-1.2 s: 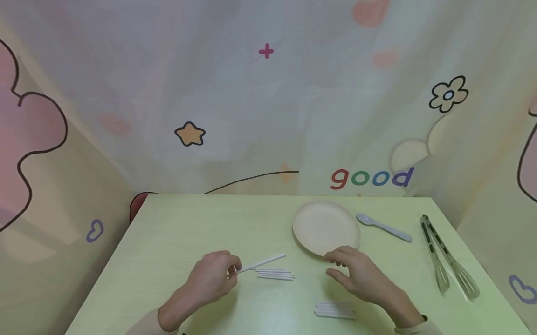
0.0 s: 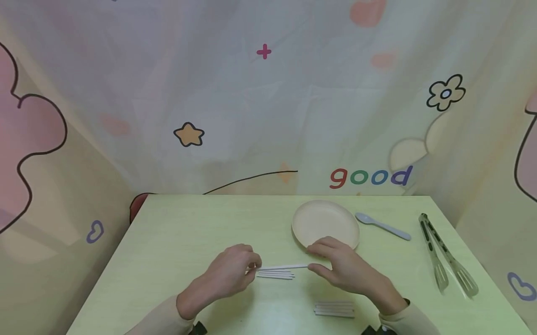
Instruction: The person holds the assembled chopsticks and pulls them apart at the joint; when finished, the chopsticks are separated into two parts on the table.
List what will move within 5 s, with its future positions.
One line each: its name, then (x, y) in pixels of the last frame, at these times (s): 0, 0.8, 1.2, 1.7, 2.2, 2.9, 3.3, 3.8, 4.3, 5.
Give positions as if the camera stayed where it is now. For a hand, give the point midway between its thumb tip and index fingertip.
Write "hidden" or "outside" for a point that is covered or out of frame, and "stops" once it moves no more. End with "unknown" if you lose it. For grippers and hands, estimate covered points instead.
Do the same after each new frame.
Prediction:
thin white chopstick tip half: (256, 269) (266, 268) (268, 265) (267, 260) (254, 252) (236, 242) (237, 242) (240, 243) (246, 244) (253, 244)
white chopstick handle half: (290, 266) (300, 267) (303, 265) (299, 260) (340, 245) (327, 250) (326, 253) (327, 255) (327, 262) (328, 275)
left hand: (259, 263) (269, 260) (271, 260) (270, 255) unknown
right hand: (307, 255) (296, 261) (296, 261) (297, 254) (336, 240) (326, 245) (324, 247) (325, 251) (325, 257) (324, 268)

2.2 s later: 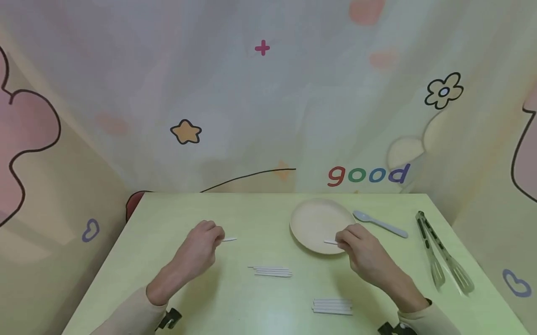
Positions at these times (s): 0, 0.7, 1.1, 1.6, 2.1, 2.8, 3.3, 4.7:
thin white chopstick tip half: (252, 251) (234, 241) (235, 241) (238, 242) (244, 242) (251, 243) (256, 247) (264, 259)
white chopstick handle half: (338, 243) (325, 248) (324, 251) (325, 253) (325, 260) (326, 273) (325, 282) (326, 294)
right hand: (334, 239) (324, 243) (322, 245) (323, 249) (323, 255) (322, 266) (322, 275) (324, 284)

